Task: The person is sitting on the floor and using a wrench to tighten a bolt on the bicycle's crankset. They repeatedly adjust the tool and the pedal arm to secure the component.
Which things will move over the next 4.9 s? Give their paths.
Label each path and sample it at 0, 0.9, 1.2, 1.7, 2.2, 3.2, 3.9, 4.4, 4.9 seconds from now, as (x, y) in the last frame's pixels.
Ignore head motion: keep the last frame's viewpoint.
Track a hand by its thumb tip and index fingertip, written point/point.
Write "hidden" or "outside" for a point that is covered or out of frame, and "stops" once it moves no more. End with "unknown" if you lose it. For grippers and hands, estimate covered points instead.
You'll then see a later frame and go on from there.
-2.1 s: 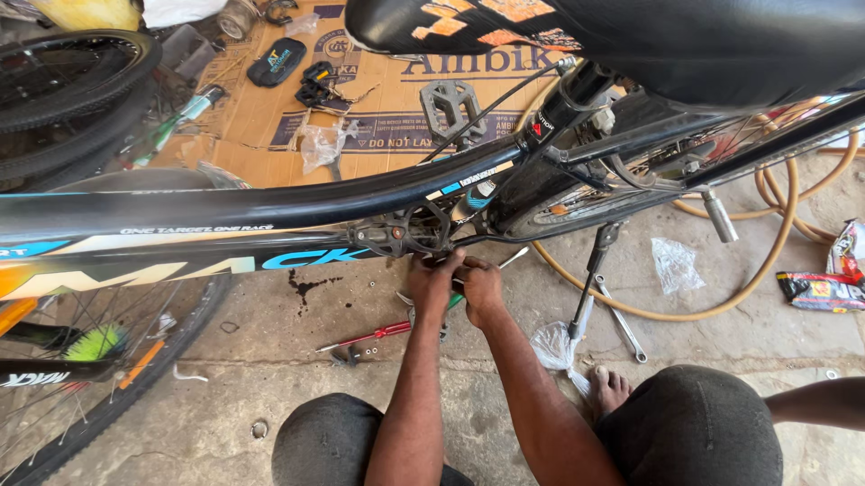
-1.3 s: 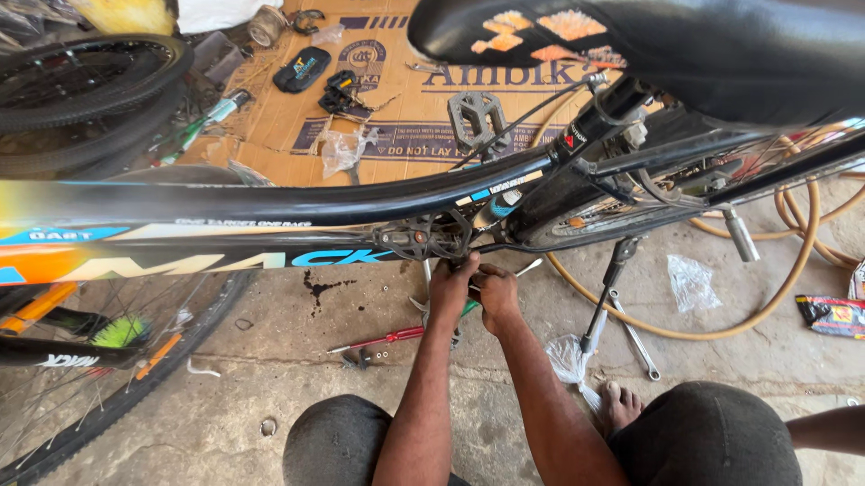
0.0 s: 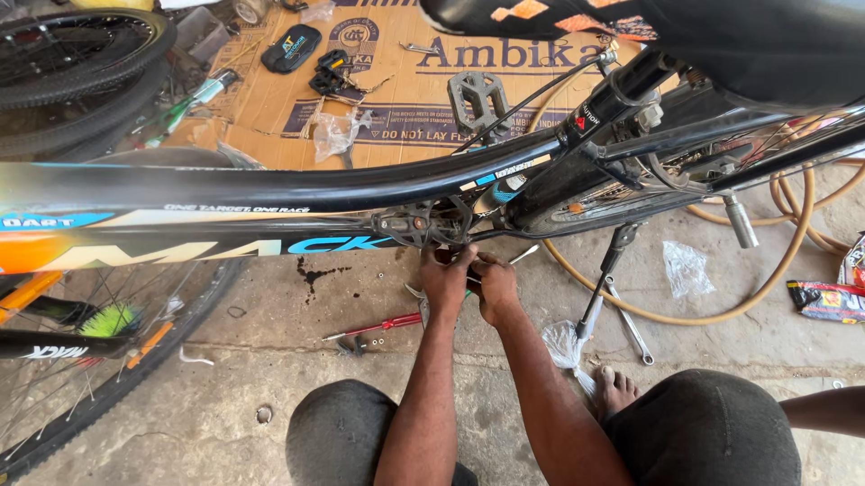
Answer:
black crank arm with grey pedal: (472, 278) (461, 278) (456, 285) (455, 286) (456, 288) (458, 283) (455, 285) stops
right hand: (475, 258)/(466, 253) (480, 256)/(478, 253) (483, 253)/(470, 252) (490, 248)/(486, 240) (477, 251)/(475, 245) (483, 251)/(481, 247) (476, 252)/(478, 243) (476, 255)/(470, 253) (457, 269)/(477, 253)

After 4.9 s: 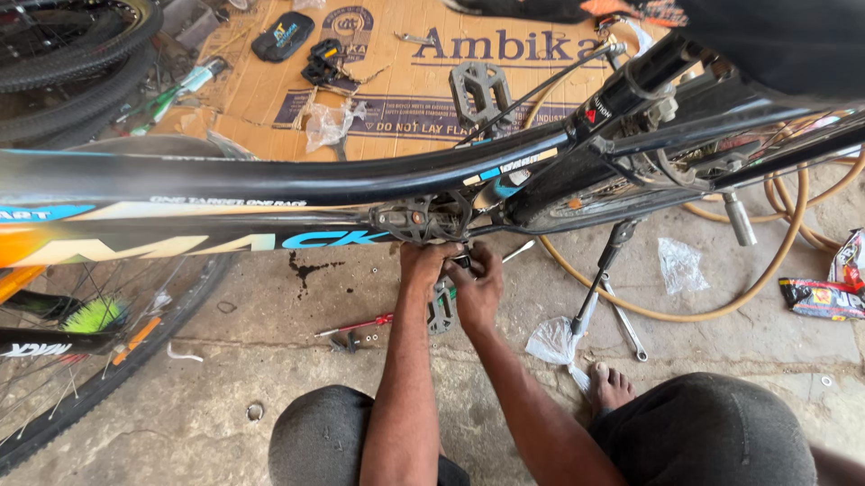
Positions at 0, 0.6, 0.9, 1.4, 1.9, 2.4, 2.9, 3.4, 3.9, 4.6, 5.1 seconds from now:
black crank arm with grey pedal: (445, 286) (445, 289) (444, 289) (446, 283) (447, 270) (434, 274) stops
left hand: (456, 251)/(449, 241) (456, 249)/(450, 240) (446, 245)/(446, 243) (441, 254)/(456, 252) (437, 256)/(439, 269) (421, 299)/(412, 283) (430, 284)/(420, 275) (427, 284)/(422, 280) (429, 284)/(418, 274) (426, 283)/(419, 276) (422, 282)/(419, 273)
right hand: (452, 269)/(472, 252) (462, 259)/(469, 252) (458, 259)/(467, 254) (460, 252)/(469, 250) (467, 253)/(458, 250) (459, 250)/(463, 248) (456, 251)/(467, 248) (470, 249)/(454, 251) (461, 250)/(468, 250) (471, 251)/(461, 251) (465, 251)/(458, 252)

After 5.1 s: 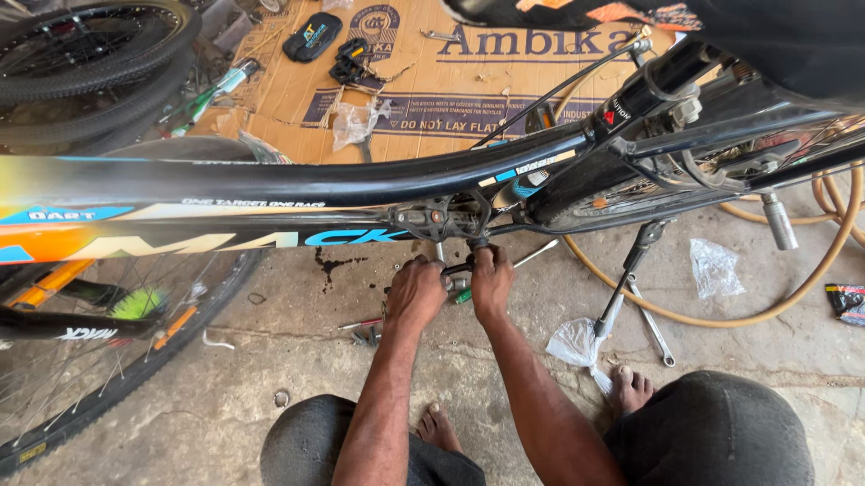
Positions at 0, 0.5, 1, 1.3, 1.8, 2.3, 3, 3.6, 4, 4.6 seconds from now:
black crank arm with grey pedal: (453, 269) (450, 268) (445, 272) (446, 273) (445, 274) (439, 275) (440, 275) (434, 278) (430, 284) (424, 292)
left hand: (441, 280)/(438, 271) (433, 281)/(431, 275) (431, 284)/(429, 285) (429, 284)/(429, 286) (427, 280)/(427, 280) (414, 284)/(415, 285) (412, 287)/(418, 276) (432, 290)/(414, 265) (431, 284)/(417, 260) (430, 273)/(428, 255)
right hand: (485, 249)/(478, 251) (488, 247)/(476, 246) (489, 244)/(469, 254) (479, 250)/(476, 250) (484, 245)/(495, 244) (473, 247)/(479, 253) (481, 246)/(477, 248) (485, 245)/(474, 253) stops

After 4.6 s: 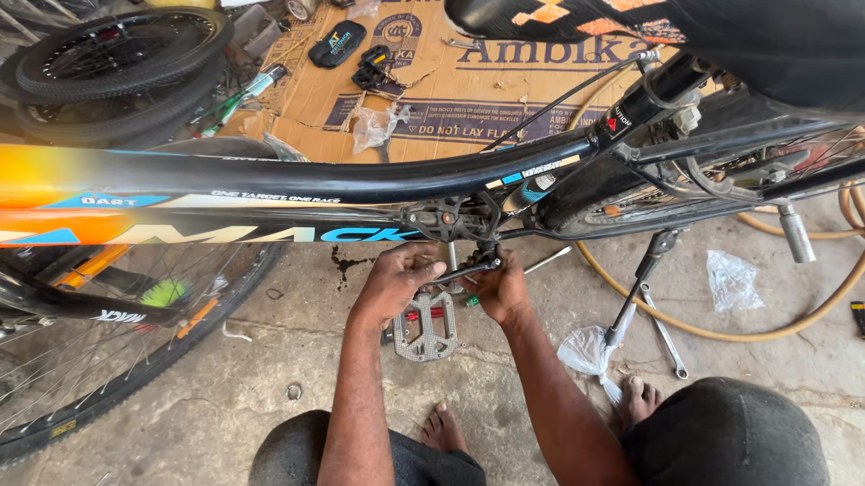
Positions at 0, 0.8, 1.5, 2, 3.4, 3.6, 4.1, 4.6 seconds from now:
black crank arm with grey pedal: (435, 289) (436, 287) (451, 294) (452, 290) (499, 300) (494, 303) (532, 285) (577, 269)
left hand: (442, 268)/(441, 252) (445, 267)/(447, 255) (454, 275)/(455, 263) (452, 255)/(457, 255) (495, 250)/(499, 254) (497, 247)/(495, 252) (501, 246)/(500, 247) (500, 246)/(499, 246)
right hand: (501, 247)/(481, 254) (502, 248)/(484, 255) (506, 243)/(483, 248) (504, 245)/(483, 253) (561, 260)/(553, 257) (530, 290)/(548, 259) (535, 301)/(541, 255) (589, 285)/(609, 251)

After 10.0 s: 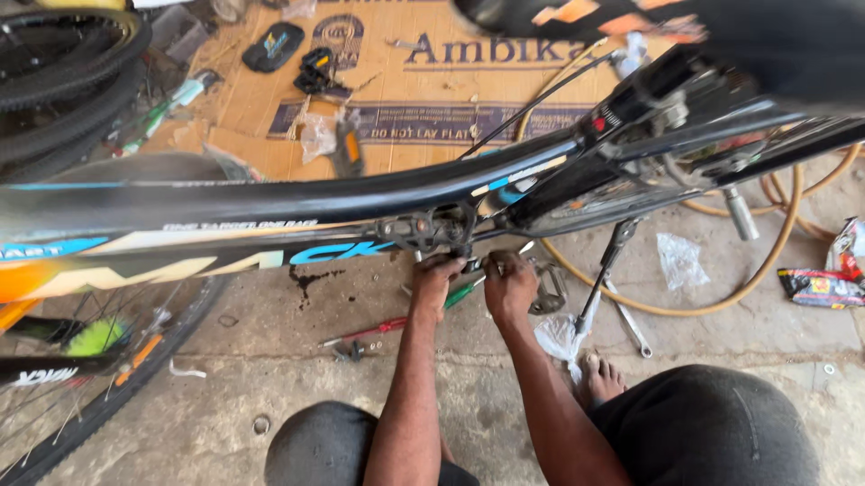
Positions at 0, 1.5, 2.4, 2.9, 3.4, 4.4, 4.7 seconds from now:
black crank arm with grey pedal: (543, 285) (522, 285) stops
left hand: (462, 260)/(461, 260) (462, 247)/(461, 244) (446, 252)/(452, 250) (448, 255)/(455, 256) stops
right hand: (487, 259)/(489, 253) (475, 257)/(472, 251) (465, 258)/(461, 253) (462, 253)/(464, 258) (460, 253)/(466, 251) (466, 253)/(472, 255) (472, 247)/(470, 254)

